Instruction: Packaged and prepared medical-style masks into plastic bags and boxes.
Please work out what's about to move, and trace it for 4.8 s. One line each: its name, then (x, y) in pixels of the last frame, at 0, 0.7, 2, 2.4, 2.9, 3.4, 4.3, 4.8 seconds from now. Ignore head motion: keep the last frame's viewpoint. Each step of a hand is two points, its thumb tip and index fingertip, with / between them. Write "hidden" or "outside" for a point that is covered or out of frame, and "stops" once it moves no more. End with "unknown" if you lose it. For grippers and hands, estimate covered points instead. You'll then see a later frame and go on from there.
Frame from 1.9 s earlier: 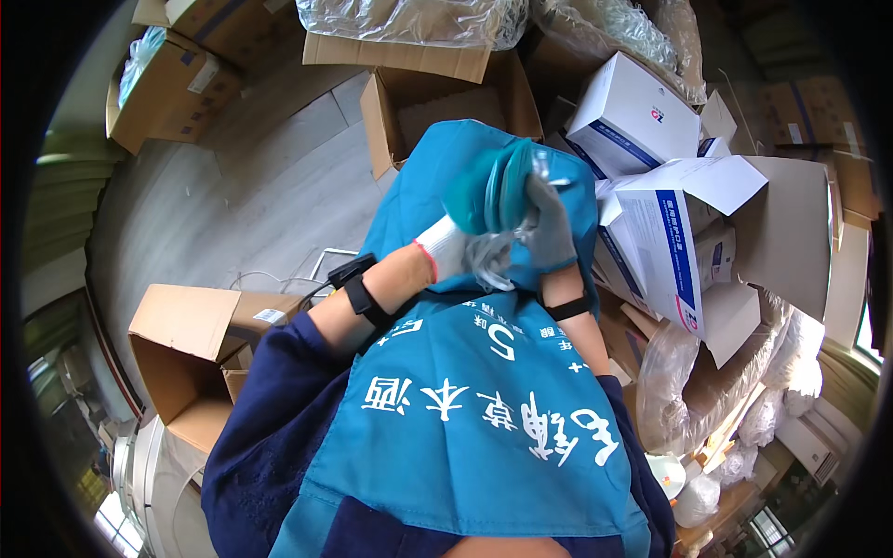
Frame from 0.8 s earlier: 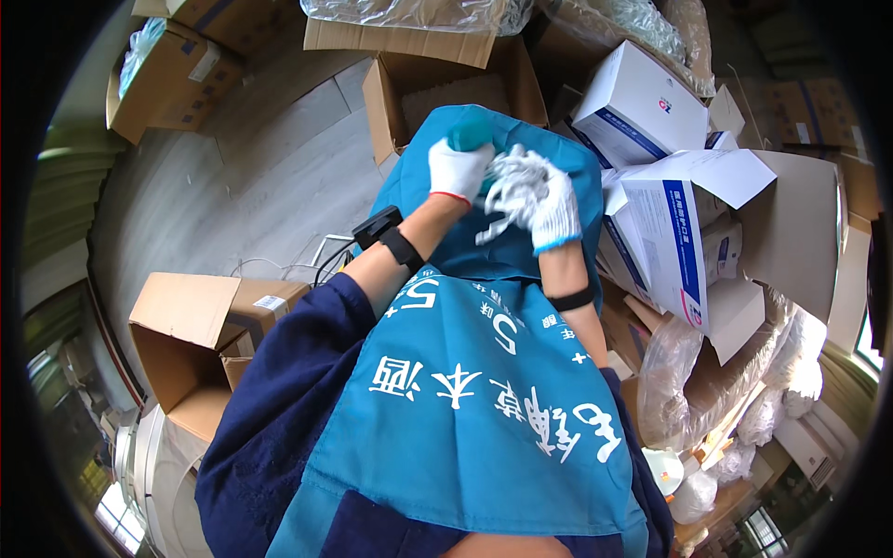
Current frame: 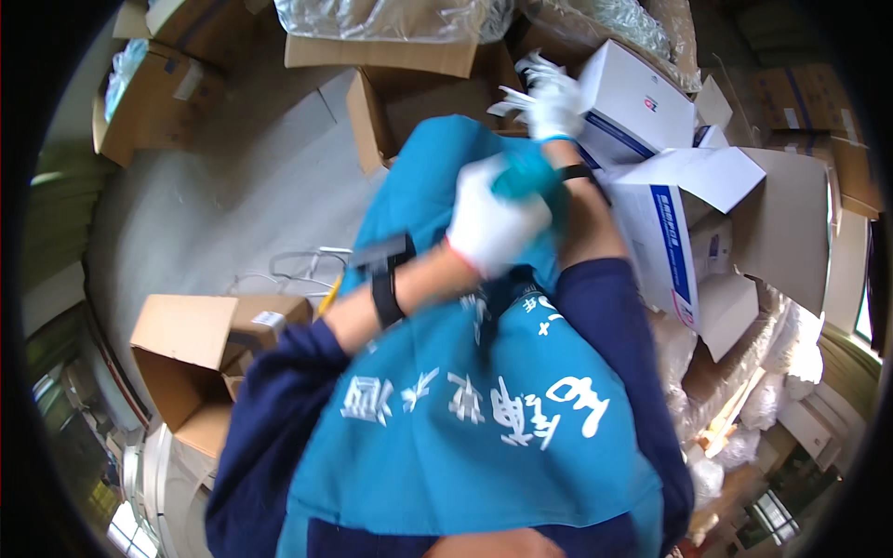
stack of teal masks: (527, 179) (455, 50) hidden hidden hidden hidden hidden hidden
bundle of white elastic straps: (534, 89) (558, 186) (594, 140) (693, 196) (679, 222) (520, 348) (590, 202) (570, 320)
left hand: (515, 178)/(521, 175) (442, 54)/(438, 64) (573, 185)/(565, 120) (589, 184)/(587, 187) (601, 210)/(601, 184) (448, 368)/(445, 351) (541, 239)/(547, 227) (499, 310)/(466, 293)
right hand: (558, 82)/(553, 89) (556, 189)/(568, 192) (604, 132)/(579, 128) (735, 176)/(726, 165) (712, 206)/(696, 185) (538, 303)/(509, 321) (619, 144)/(626, 208) (553, 329)/(554, 325)

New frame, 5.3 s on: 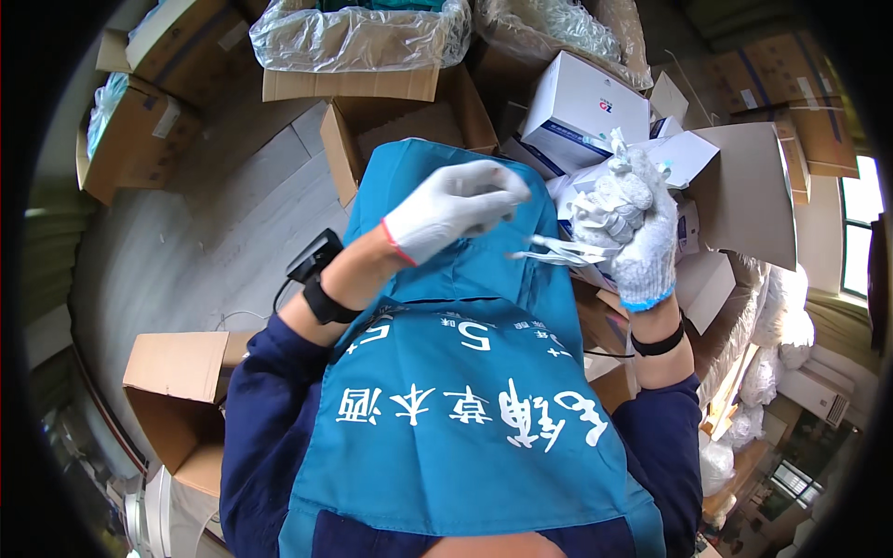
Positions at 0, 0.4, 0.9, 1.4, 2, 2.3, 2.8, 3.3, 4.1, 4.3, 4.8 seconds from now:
bundle of white elastic straps: (603, 209) (590, 214) (593, 217) (591, 208) (576, 243) (585, 230) (594, 212) (552, 307) (602, 226) (598, 226) (527, 316)
left hand: (520, 191)/(524, 195) (562, 228)/(552, 228) (570, 244)/(555, 257) (569, 246)/(569, 247) (560, 267)/(544, 281) (531, 217)/(523, 237) (567, 246)/(549, 254) (522, 298)/(521, 302) (560, 233)/(557, 252) (558, 257)/(547, 281) (503, 320)/(494, 316)
right hand: (650, 158)/(626, 171) (588, 206)/(580, 168) (597, 198)/(586, 179) (587, 198)/(575, 186) (559, 236)/(559, 234) (584, 218)/(563, 214) (613, 188)/(590, 180) (526, 315)/(538, 315) (641, 184)/(636, 215) (629, 182)/(627, 212) (509, 334)/(533, 325)

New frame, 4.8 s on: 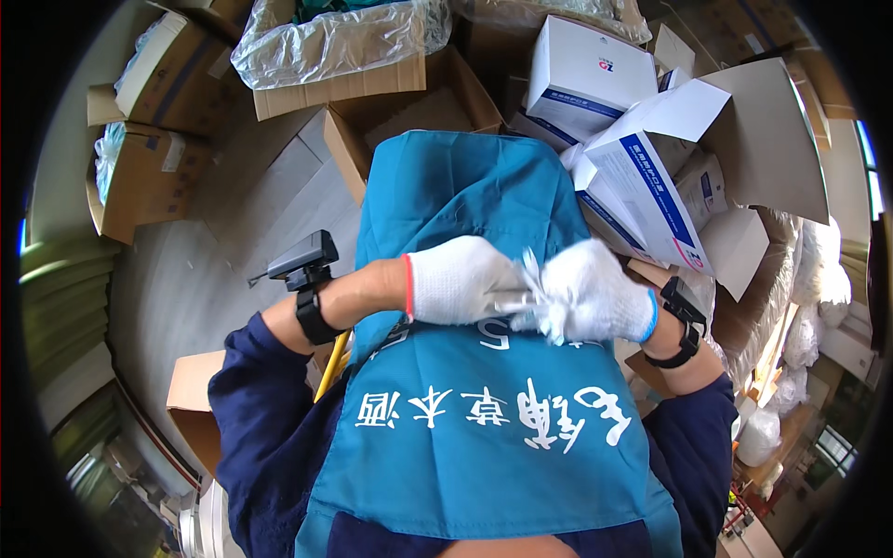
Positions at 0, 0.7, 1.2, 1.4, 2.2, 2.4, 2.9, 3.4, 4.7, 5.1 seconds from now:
bundle of white elastic straps: (544, 300) (573, 328) (596, 179) (595, 178) (575, 308) (635, 255) (565, 200) (499, 174) hidden hidden
printed plastic mask pouch: hidden hidden hidden hidden hidden hidden hidden hidden (700, 204) (679, 205)
left hand: (517, 307)/(509, 303) (214, 167)/(229, 185) (552, 195)/(573, 232) (567, 247)/(564, 272) (492, 310)/(472, 324) (396, 152)/(395, 180) (534, 174)/(523, 142) (499, 184)/(505, 178) (651, 212)/(676, 201) (631, 230)/(650, 224)
right hand: (527, 321)/(552, 309) (558, 342)/(564, 345) (628, 122)/(615, 131) (625, 127)/(617, 135) (562, 320)/(575, 319) (618, 254)/(615, 269) (573, 186)/(560, 181) (535, 203)/(500, 185) (721, 188)/(719, 196) (692, 147)/(697, 160)

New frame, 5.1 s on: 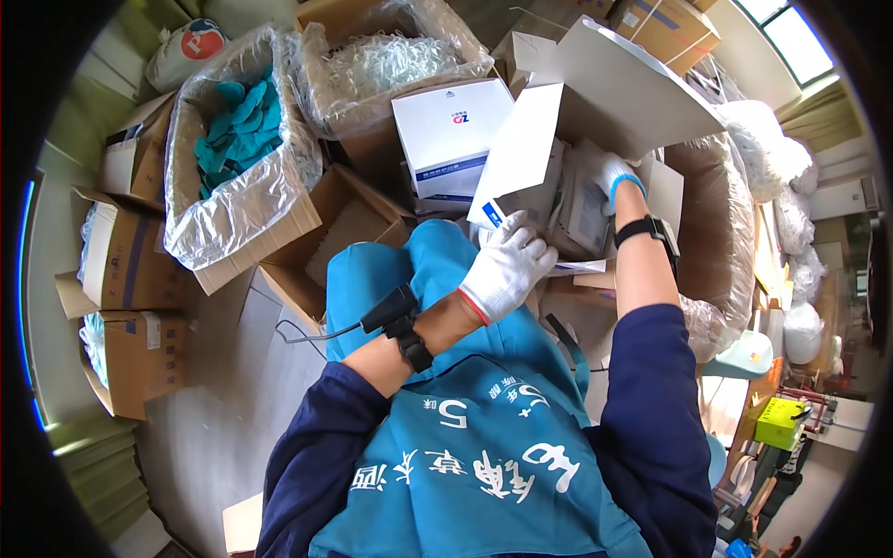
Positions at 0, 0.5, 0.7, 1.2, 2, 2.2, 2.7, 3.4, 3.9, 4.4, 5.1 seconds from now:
printed plastic mask pouch: (583, 202) (591, 200) (584, 189) (613, 181) (387, 347) (389, 348) (397, 357) (424, 343) (393, 366) (419, 356) (394, 312)
left hand: (529, 267)/(543, 251) (532, 263)/(548, 244) (530, 263)/(547, 244) (558, 275)/(546, 208) (380, 317)/(382, 301) (389, 316)/(383, 297) (400, 319)/(402, 309) (401, 375)/(413, 371) (383, 318)/(383, 312) (408, 360)/(399, 356) (331, 311)/(343, 316)
right hand: (565, 143)/(580, 148) (578, 163)/(588, 145) (566, 161)/(577, 142) (649, 167)/(645, 144) (408, 300)/(404, 280) (413, 309)/(400, 289) (410, 313)/(412, 306) (403, 301)/(415, 298) (391, 313)/(396, 309) (378, 306)/(389, 304) (409, 341)/(401, 313)

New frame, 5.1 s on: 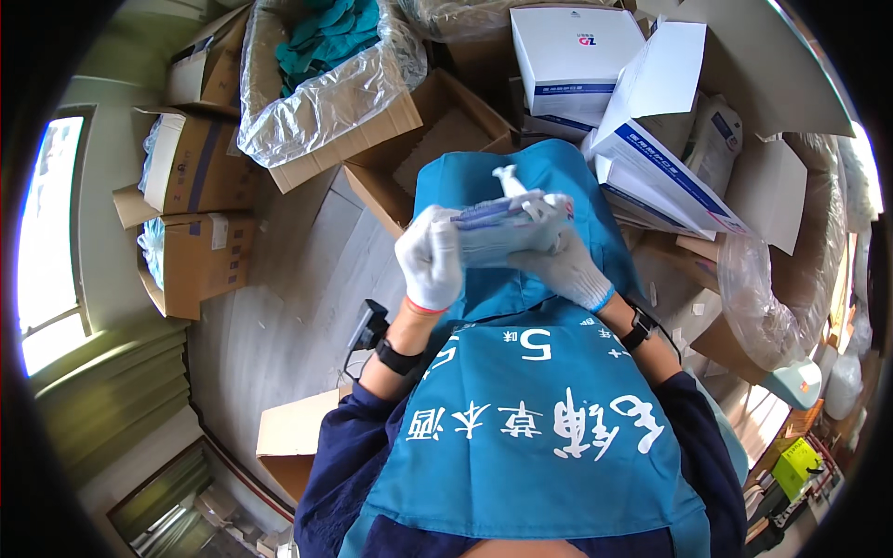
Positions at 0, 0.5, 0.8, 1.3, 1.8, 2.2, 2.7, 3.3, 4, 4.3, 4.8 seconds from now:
printed plastic mask pouch: (505, 227) (516, 253) (506, 218) (499, 216) (499, 223) (539, 233) (860, 248) hidden hidden hidden hidden
teal folded mask: hidden (503, 236) (374, 166) (441, 293) (458, 311) (483, 303) (424, 266) (454, 273) (470, 291) (456, 283) (463, 234)
teal folded mask: hidden hidden hidden hidden hidden hidden (481, 196) (527, 221) (726, 213) (822, 250) (811, 444)
small bunch of white mask straps: hidden hidden hidden hidden hidden hidden hidden hidden (653, 224) (766, 236) hidden
left hand: (438, 212)/(450, 221) (492, 247)/(505, 227) (368, 194)/(378, 169) (461, 235)/(468, 227) (503, 262)/(508, 236) (503, 232)/(507, 218) (431, 198)/(428, 189) (467, 189)/(474, 193) (484, 256)/(499, 272) (456, 266)/(472, 257) (443, 215)/(442, 224)
right hand: (514, 263)/(511, 230) (543, 230)/(541, 214) (543, 243)/(547, 223) (544, 237)/(545, 227) (540, 250)/(532, 235) (589, 258)/(582, 238) (841, 267)/(856, 282) (555, 227)/(555, 213) (762, 244)/(749, 204) (823, 287)/(815, 281) (810, 437)/(813, 429)

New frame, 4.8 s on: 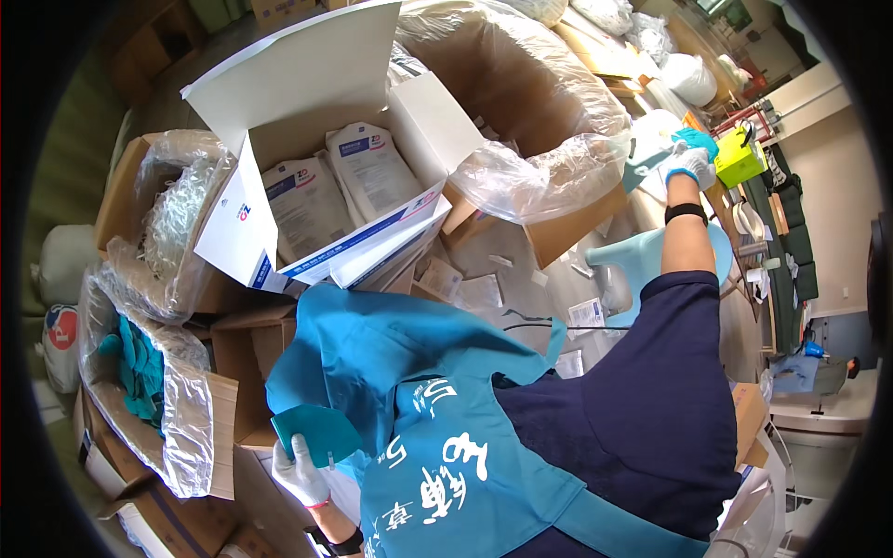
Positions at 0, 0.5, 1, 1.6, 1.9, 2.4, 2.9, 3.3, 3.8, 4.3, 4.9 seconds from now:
teal folded mask: (315, 434) (316, 431) (308, 431) (281, 415) (247, 388) (240, 371) (225, 395) (255, 460) (239, 455) (233, 431) (242, 411)
teal folded mask: (695, 142) (701, 134) (674, 62) outside (184, 314) (207, 375) (218, 412) (247, 486) (241, 472) (219, 454) (228, 403)
small bunch of white mask straps: hidden hidden hidden (430, 40) (356, 184) (297, 409) (256, 377) (188, 336) (336, 454) (276, 422) (281, 391)
left hand: (292, 441)/(301, 442) (299, 436)/(303, 440) (299, 447)/(290, 437) (280, 437)/(266, 425) (246, 413)/(221, 384) (227, 393)/(213, 385) (230, 388)/(229, 379) (265, 460)/(254, 452) (252, 453)/(277, 462) (224, 444)/(215, 435) (249, 402)/(253, 401)
right hand: (687, 143)/(682, 136) (706, 140)/(698, 147) (688, 85)/(680, 84) (563, 6)/outside (248, 292)/(229, 289) (277, 405)/(258, 387) (235, 346)/(242, 366) (171, 323)/(176, 334) (241, 439)/(233, 442) (235, 415)/(238, 418) (245, 369)/(260, 368)

